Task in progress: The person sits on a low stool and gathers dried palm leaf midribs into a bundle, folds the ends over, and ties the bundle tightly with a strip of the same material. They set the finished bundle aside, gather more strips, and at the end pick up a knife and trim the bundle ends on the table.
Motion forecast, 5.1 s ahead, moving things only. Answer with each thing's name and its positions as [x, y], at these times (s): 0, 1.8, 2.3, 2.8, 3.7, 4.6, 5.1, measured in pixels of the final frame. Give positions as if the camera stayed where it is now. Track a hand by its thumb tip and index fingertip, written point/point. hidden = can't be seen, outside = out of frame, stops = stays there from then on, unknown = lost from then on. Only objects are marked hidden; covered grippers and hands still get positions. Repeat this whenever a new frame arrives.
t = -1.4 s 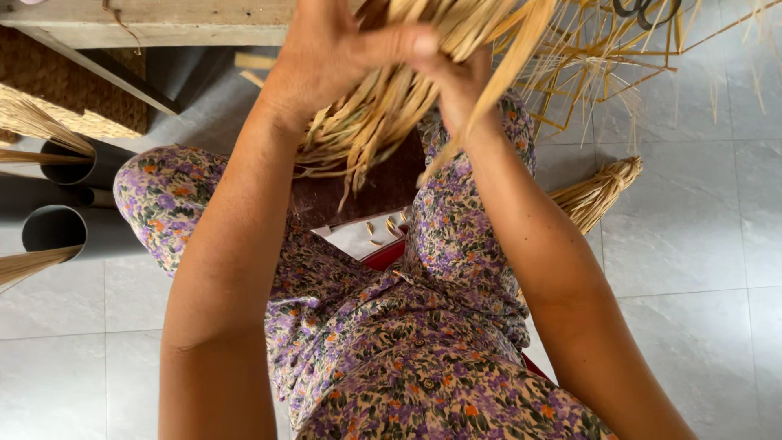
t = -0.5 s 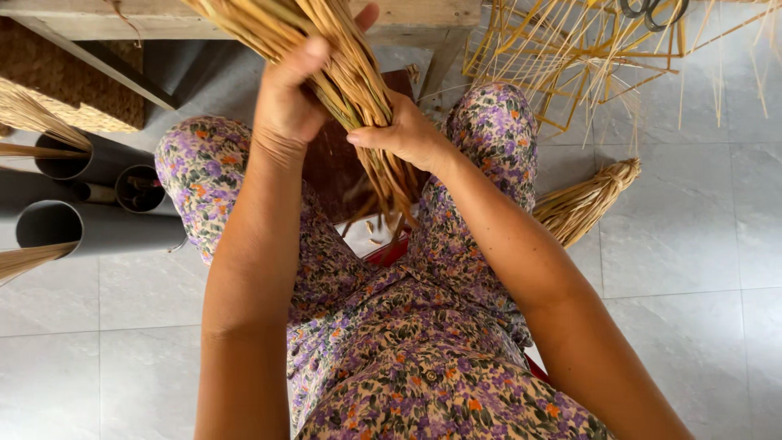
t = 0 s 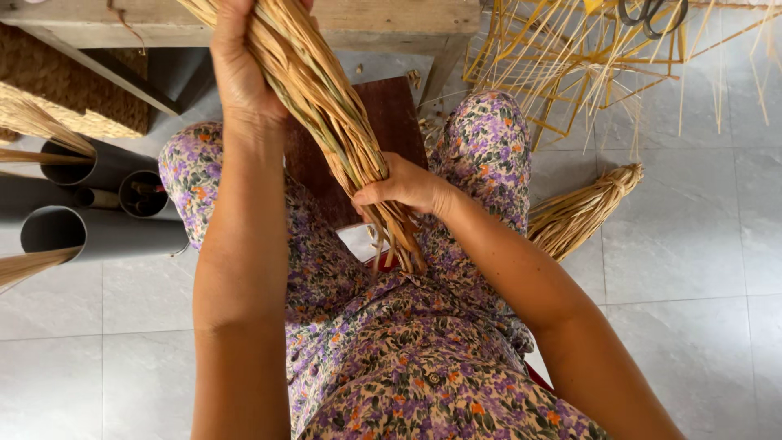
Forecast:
tied bundle of dried leaf strips: [305, 79] [678, 190] [680, 269] [681, 317] [639, 276] stops
left hand: outside [427, 220]/[444, 174] [404, 187]/[418, 171] [389, 181]/[401, 167] unknown

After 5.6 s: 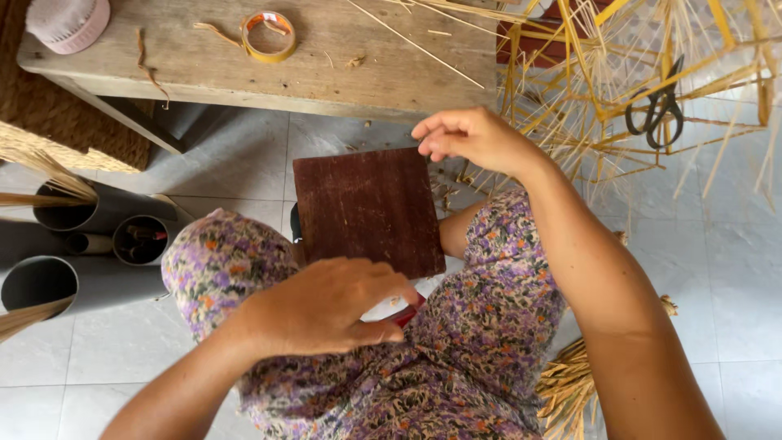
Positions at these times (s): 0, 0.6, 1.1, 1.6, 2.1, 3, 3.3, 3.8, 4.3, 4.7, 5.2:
knife with black and red handle: hidden hidden hidden hidden hidden [385, 114] [422, 71] [439, 70] [454, 76] [449, 77] [445, 79]
left hand: [396, 340]/[406, 307] [285, 197]/[281, 155] [246, 272]/[249, 266] [186, 232]/[179, 222] [150, 226]/[145, 228] [313, 168]/[315, 166] [322, 173]/[326, 168] [361, 116]/[365, 115] [356, 132]/[358, 130] [359, 139]/[362, 136] [372, 147]/[375, 143]
right hand: [436, 146]/[421, 137] [438, 145]/[427, 135] [475, 139]/[457, 128] [468, 151]/[454, 139] [443, 150]/[431, 138] [385, 99]/[354, 105] [415, 70]/[391, 78] [427, 72]/[427, 67] [439, 73]/[431, 75] [435, 70]/[427, 73] [432, 76]/[426, 78]

